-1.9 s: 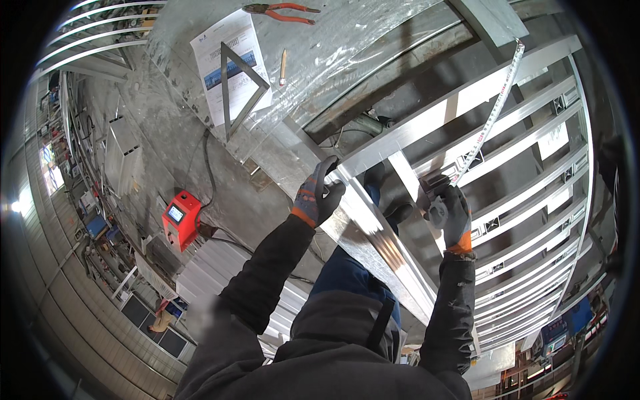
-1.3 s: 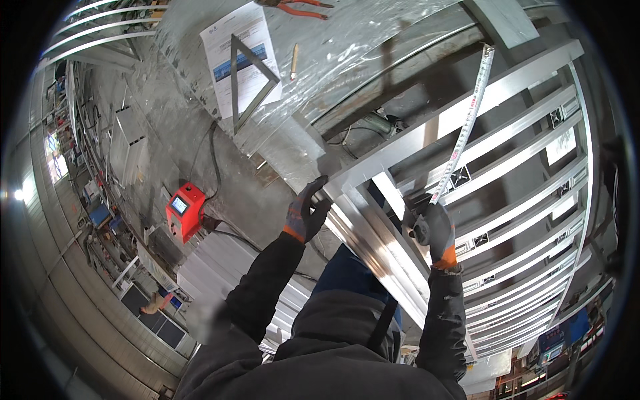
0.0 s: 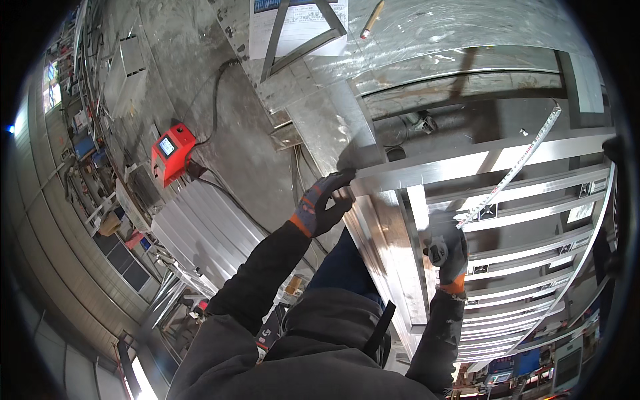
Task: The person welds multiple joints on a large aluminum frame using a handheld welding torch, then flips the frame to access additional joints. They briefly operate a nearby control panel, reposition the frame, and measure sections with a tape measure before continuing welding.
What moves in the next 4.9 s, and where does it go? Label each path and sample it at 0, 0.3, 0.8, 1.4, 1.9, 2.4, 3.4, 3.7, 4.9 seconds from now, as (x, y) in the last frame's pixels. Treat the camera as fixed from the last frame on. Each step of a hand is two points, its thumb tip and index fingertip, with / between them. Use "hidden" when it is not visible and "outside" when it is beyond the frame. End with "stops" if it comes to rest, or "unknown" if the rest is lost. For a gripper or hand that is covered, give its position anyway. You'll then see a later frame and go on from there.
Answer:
tape measure: (440, 246) (440, 246) (440, 248) (439, 246) (396, 323) (397, 310) (359, 339) (368, 358) (408, 359)
large aluminum railing frame: (500, 295) (503, 296) (500, 295) (493, 296) (481, 282) (478, 326) (481, 330) (481, 328) (456, 375)
left hand: (347, 202)/(352, 175) (351, 201)/(353, 174) (348, 202)/(353, 176) (344, 197)/(349, 174) (325, 164)/(326, 145) (413, 236)/(426, 222) (411, 331)/(421, 332) (408, 324)/(418, 323) (454, 339)/(451, 329)
right hand: (455, 230)/(439, 232) (456, 229)/(440, 233) (457, 230)/(441, 232) (459, 243)/(446, 236) (404, 323)/(402, 316) (396, 313)/(403, 308) (360, 340)/(363, 336) (372, 358)/(370, 355) (413, 358)/(411, 356)

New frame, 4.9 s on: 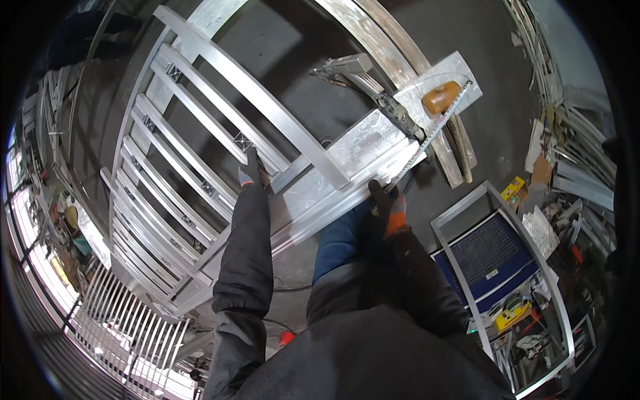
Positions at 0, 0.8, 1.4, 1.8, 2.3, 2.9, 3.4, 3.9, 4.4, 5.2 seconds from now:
tape measure: (386, 192) (384, 190) (473, 148) (451, 102) (453, 109) (453, 113) (487, 114) (474, 134) (485, 135) (467, 103)
large aluminum railing frame: (165, 225) (157, 215) (152, 232) (156, 241) (161, 236) (184, 188) (157, 186) (157, 186) (157, 186) (162, 241)
handheld welding torch: (368, 85) (368, 85) (368, 85) (368, 85) (368, 85) (368, 85) (368, 85) (383, 62) (388, 52) (388, 52)
left hand: (253, 148)/(255, 159) (284, 173)/(258, 164) (361, 201)/(343, 183) (357, 200)/(345, 186) (362, 203)/(343, 187) (360, 211)/(344, 194) (388, 140)/(356, 124) (408, 80)/(378, 82) (409, 121)/(402, 111) (331, 199)/(343, 191)
right hand: (371, 184)/(375, 187) (370, 180)/(374, 180) (472, 145)/(474, 141) (450, 101)/(451, 94) (452, 109)/(450, 101) (456, 113)/(455, 105) (483, 110)/(483, 115) (471, 123)/(471, 133) (484, 133)/(484, 132) (466, 104)/(466, 97)

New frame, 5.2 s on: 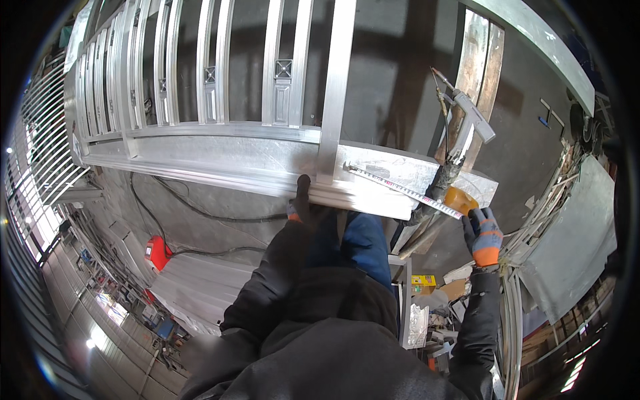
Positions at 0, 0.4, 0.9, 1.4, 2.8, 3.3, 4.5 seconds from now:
tape measure: (468, 220) (459, 212) (359, 155) (212, 203) (144, 177) (141, 180) (100, 157)
large aluminum railing frame: (125, 90) (119, 96) (124, 82) (124, 82) (131, 61) (130, 58) (158, 52)
left hand: (303, 180)/(315, 179) (308, 183)/(315, 180) (276, 173)/(283, 173) (210, 196)/(218, 189) (135, 161)/(138, 165) (134, 163)/(140, 168) (88, 155)/(90, 155)
right hand: (467, 219)/(472, 216) (460, 210)/(464, 205) (353, 148)/(357, 157) (206, 218)/(209, 203) (153, 101)/(168, 96) (155, 103)/(167, 98) (173, 97)/(191, 97)

